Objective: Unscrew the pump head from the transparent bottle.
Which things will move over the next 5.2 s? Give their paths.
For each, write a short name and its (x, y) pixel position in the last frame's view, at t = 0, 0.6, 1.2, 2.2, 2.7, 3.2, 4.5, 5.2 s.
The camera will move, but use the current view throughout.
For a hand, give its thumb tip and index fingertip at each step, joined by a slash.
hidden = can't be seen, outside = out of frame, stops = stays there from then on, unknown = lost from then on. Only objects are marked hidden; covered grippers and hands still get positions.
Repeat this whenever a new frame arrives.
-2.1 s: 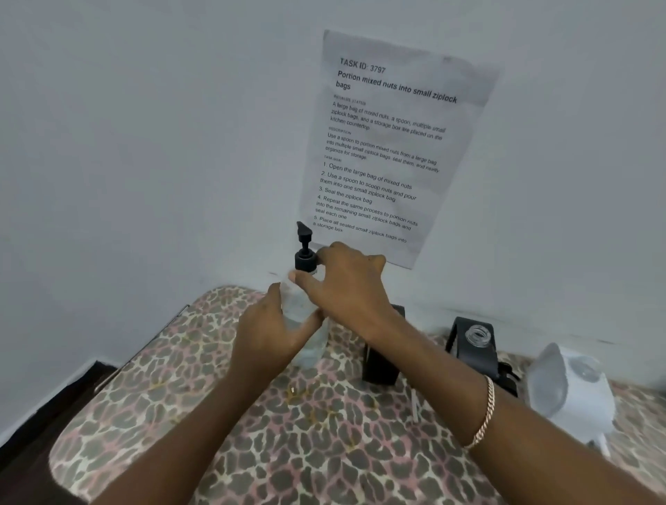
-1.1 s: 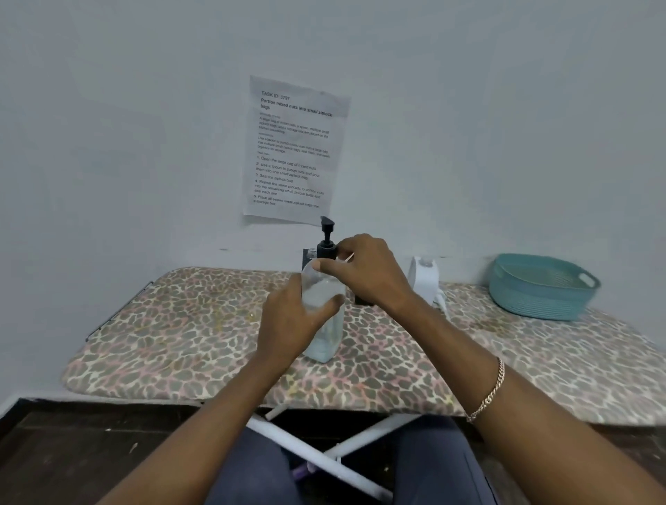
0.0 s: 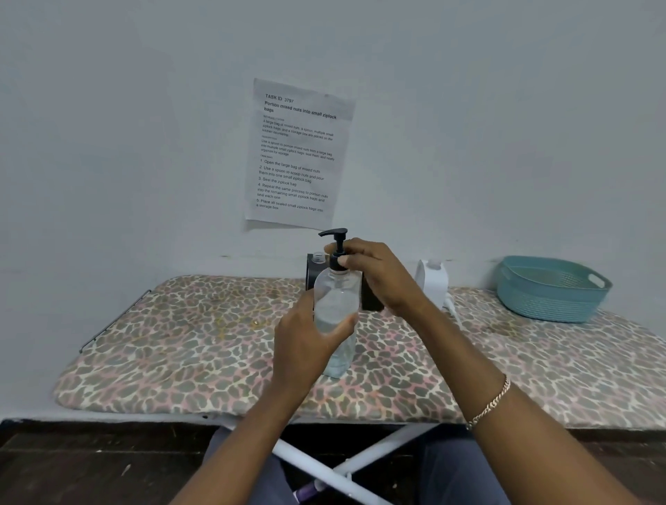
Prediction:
transparent plastic bottle: (337, 319) (336, 319) (335, 320) (337, 319) (337, 320) (338, 318) (320, 312) (320, 312)
black pump head with long tube: (339, 259) (340, 256) (340, 256) (341, 255) (342, 253) (348, 225) (261, 152) (225, 283)
left hand: (355, 310)/(324, 290) (354, 309)/(323, 287) (356, 309)/(324, 282) (356, 310)/(324, 286) (356, 311)/(324, 287) (364, 306)/(330, 282) (271, 248)/(268, 237) (230, 335)/(221, 327)
right hand: (333, 259)/(327, 256) (322, 261)/(329, 239) (317, 262)/(338, 243) (334, 254)/(337, 234) (330, 258)/(338, 243) (349, 230)/(348, 210) (274, 156)/(262, 153) (235, 274)/(230, 280)

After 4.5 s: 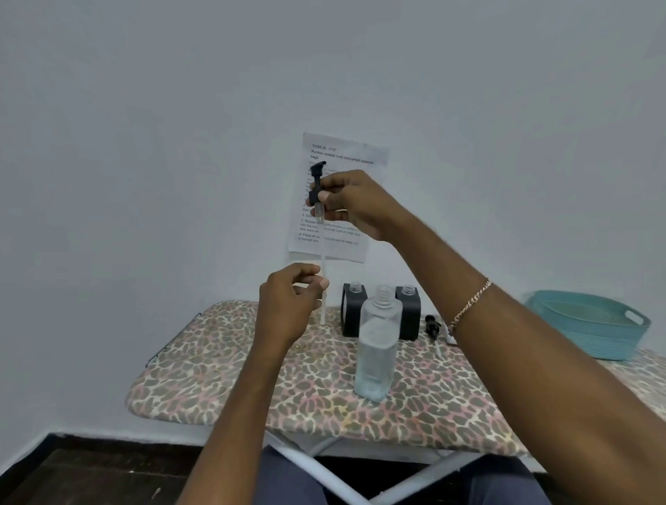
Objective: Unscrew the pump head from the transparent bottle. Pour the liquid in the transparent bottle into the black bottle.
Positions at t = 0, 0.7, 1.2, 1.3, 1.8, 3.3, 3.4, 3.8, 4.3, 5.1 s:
transparent plastic bottle: (378, 346) (378, 346) (378, 346) (378, 346) (378, 346) (377, 337) (378, 337) (376, 340) (374, 341) (364, 332)
black pump head with long tube: (317, 200) (270, 310) (271, 332) (270, 332) (289, 333) stops
black square bottle: (353, 311) (353, 311) (353, 311) (353, 311) (353, 311) hidden (351, 301) (380, 272) (434, 324) (428, 359)
left hand: (320, 279)/(317, 269) (273, 358)/(264, 351) (273, 374)/(266, 361) (272, 376)/(266, 362) (309, 328)/(287, 322) (394, 343)/(360, 318) (394, 344)/(359, 317) (392, 343)/(350, 314) (386, 339)/(352, 315) (369, 339)/(348, 310)
right hand: (325, 202)/(314, 199) (277, 302)/(273, 307) (279, 324)/(277, 333) (277, 325)/(276, 334) (277, 260)/(284, 256) unknown

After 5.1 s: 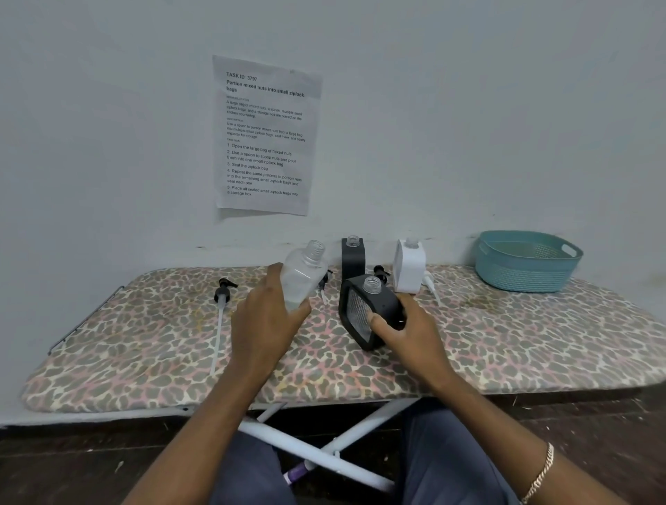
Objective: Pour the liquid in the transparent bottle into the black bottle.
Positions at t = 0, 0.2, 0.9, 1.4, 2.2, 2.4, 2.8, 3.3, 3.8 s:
left hand: (306, 296)/(282, 268) (306, 299)/(283, 267) (307, 321)/(293, 273) (300, 324)/(295, 270) (293, 320)/(298, 268) (292, 321)/(298, 268) (290, 320)/(298, 267) stops
right hand: (371, 315)/(379, 297) (369, 324)/(377, 299) (366, 332)/(374, 305) (358, 333)/(369, 304) stops

